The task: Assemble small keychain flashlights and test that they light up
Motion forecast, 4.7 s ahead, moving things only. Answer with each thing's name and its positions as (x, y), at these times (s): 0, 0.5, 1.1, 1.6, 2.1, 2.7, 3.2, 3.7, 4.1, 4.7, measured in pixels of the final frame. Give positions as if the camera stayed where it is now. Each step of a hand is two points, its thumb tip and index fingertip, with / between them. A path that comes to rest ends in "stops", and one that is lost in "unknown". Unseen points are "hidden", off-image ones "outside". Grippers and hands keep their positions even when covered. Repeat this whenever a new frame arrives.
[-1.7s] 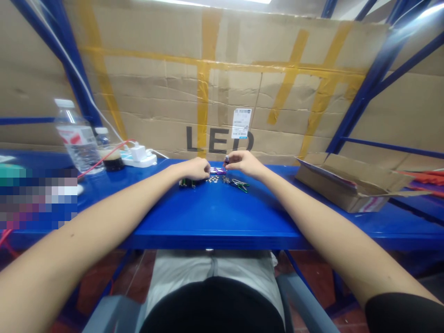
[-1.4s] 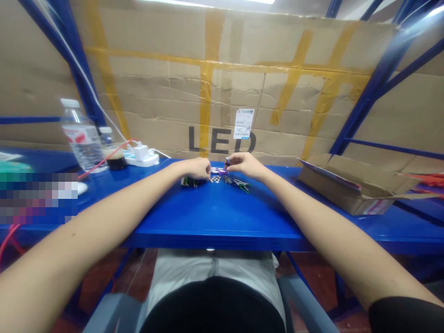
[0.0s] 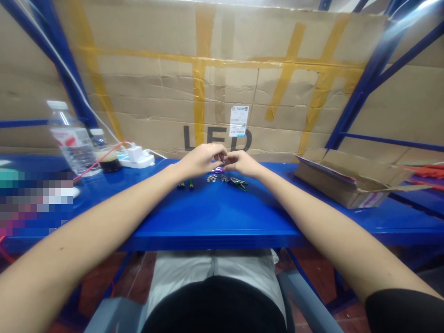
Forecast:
black mini flashlight: (225, 158) (222, 160) (207, 157) (208, 154) (211, 154) (213, 154) (218, 154) stops
small flashlight end cap: hidden hidden hidden (221, 173) (220, 153) (221, 155) (223, 154) stops
left hand: (220, 162)/(226, 159) (220, 162)/(221, 159) (208, 150)/(209, 147) (214, 155)/(213, 153) (215, 158)/(216, 156) (218, 156)/(219, 158) (220, 156)/(221, 159) (223, 156)/(223, 158) (219, 151)/(219, 159) (222, 154)/(224, 157)
right hand: (223, 170)/(222, 166) (221, 169)/(218, 164) (224, 170)/(222, 173) (221, 175)/(226, 177) (223, 152)/(222, 155) (223, 155)/(222, 158) (219, 155)/(226, 159) (222, 156)/(228, 158) stops

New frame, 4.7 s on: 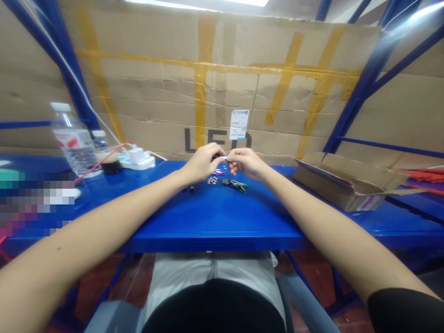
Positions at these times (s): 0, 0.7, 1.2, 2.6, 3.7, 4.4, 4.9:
dark keychain clip: hidden hidden hidden (232, 183) (228, 163) stops
right hand: (225, 160)/(232, 161) (228, 160)/(231, 159) (226, 155)/(228, 159) (235, 187)/(234, 186) (224, 164)/(226, 166) (226, 164)/(227, 163) (228, 165)/(229, 166)

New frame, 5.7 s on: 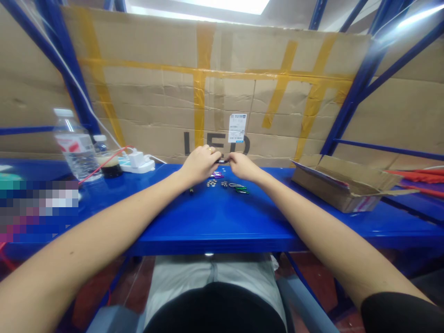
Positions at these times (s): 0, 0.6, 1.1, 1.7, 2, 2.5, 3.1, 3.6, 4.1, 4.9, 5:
left hand: (217, 162)/(218, 161) (221, 165)/(220, 162) (223, 164)/(225, 159) (201, 133)/(223, 149) (200, 133)/(223, 148) (202, 134)/(224, 149) (200, 132)/(223, 148) stops
right hand: (229, 163)/(225, 164) (220, 164)/(220, 168) (221, 164)/(227, 168) (218, 165)/(229, 170) (219, 165)/(228, 171) (219, 165)/(227, 171) (220, 166)/(226, 171) (221, 166)/(225, 171) (222, 167)/(223, 172) stops

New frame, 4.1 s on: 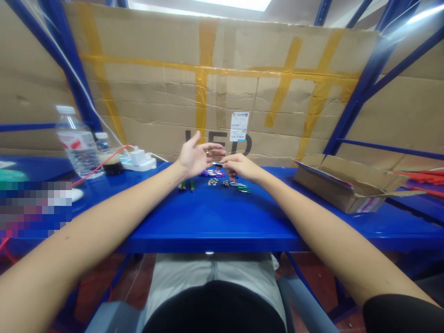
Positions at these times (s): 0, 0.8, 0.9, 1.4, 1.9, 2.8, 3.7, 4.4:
black mini flashlight: (219, 165) (218, 164) (218, 164) (218, 165) (220, 164) (222, 162) (217, 167) (211, 176)
left hand: (199, 129)/(224, 144) (200, 130)/(224, 144) (200, 131)/(224, 145) (200, 130)/(224, 145) (200, 130)/(224, 144) (200, 131)/(224, 144) (208, 168)/(210, 169) (200, 178)/(201, 177)

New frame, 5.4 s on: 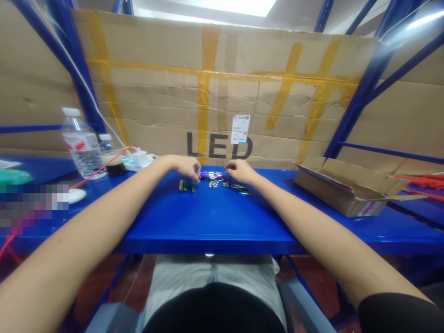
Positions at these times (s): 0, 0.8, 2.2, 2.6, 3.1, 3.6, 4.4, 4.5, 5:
green mini flashlight body: (194, 186) (226, 161) (224, 173) (223, 173) (226, 170) (226, 167) stops
left hand: (197, 183)/(197, 179) (217, 165)/(219, 160) (205, 186)/(212, 188) (207, 187)/(208, 188) (218, 168)/(223, 165) (222, 169)/(227, 167) (223, 168)/(225, 168) (223, 169)/(225, 170) (207, 180)/(208, 182)

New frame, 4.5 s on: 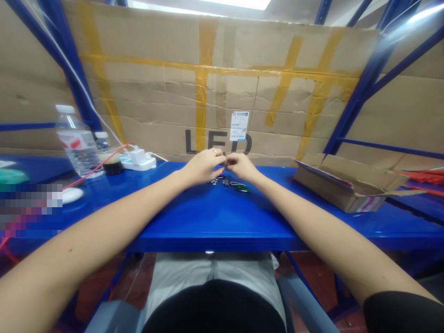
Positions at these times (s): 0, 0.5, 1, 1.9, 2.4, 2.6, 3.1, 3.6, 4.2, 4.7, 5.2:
left hand: (222, 167)/(225, 167) (206, 177)/(208, 179) (208, 181)/(209, 181) (202, 185)/(202, 184) (217, 165)/(218, 164) (218, 166)/(221, 164) (219, 167)/(222, 164) (211, 179)/(210, 179) (209, 181)/(209, 181) (213, 179)/(209, 181) (209, 177)/(213, 179)

